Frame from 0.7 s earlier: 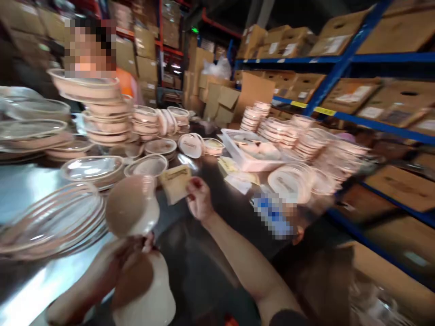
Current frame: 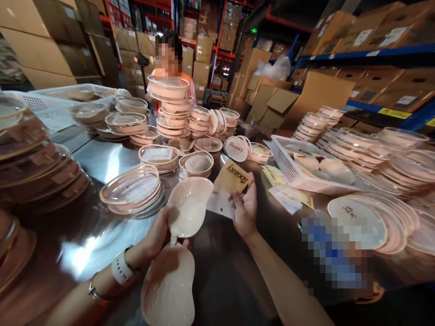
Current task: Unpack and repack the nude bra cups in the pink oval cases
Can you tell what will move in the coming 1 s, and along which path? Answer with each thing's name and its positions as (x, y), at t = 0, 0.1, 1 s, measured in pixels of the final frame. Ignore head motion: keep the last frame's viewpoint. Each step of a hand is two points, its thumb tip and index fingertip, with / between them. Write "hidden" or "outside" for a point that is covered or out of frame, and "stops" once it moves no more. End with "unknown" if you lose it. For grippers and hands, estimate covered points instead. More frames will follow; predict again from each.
pair of nude bra cups: (177, 244) (177, 245) (178, 266)
yellow and white Sbeauty packet: (228, 188) (225, 194) (196, 215)
left hand: (178, 204)/(192, 224) (179, 203)/(191, 228) (184, 219)/(193, 219)
right hand: (234, 189)/(244, 176) (234, 195)/(246, 179) (207, 217)/(207, 193)

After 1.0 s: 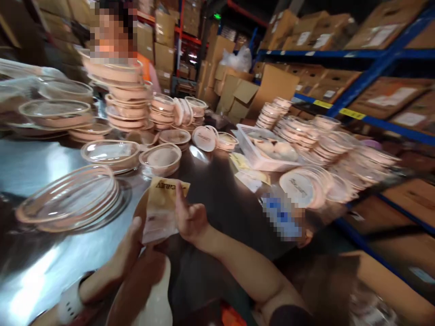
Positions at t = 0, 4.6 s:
pair of nude bra cups: (145, 264) (147, 197)
left hand: (147, 216)/(162, 214) (142, 200)/(139, 190)
right hand: (177, 209)/(175, 185) (151, 217)/(165, 185)

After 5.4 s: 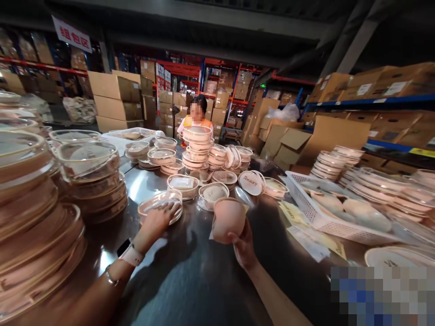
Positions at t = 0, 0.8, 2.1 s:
pink oval case with clear lid: (160, 207) (197, 253) (202, 212)
left hand: (169, 213)/(180, 209) (201, 239)/(207, 229) (197, 222)/(190, 204)
right hand: (229, 232)/(234, 214) (214, 243)/(215, 253) (226, 222)/(223, 225)

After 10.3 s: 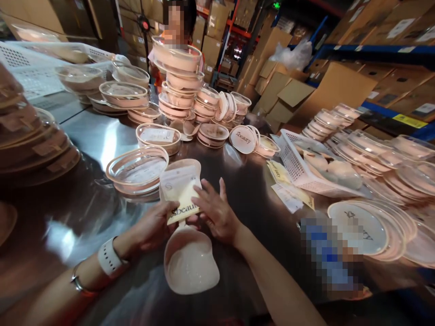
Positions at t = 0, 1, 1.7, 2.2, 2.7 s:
pair of nude bra cups: (185, 228) (164, 226) (193, 198) (197, 202) (214, 185)
yellow and white Sbeauty packet: (181, 195) (159, 176) (179, 186) (189, 196) (200, 206)
left hand: (182, 201)/(192, 200) (162, 185)/(184, 185) (176, 195)/(179, 183) (191, 223)/(183, 187) (164, 188)/(167, 172)
right hand: (203, 210)/(190, 201) (192, 246)/(190, 248) (207, 216)/(208, 206) unknown

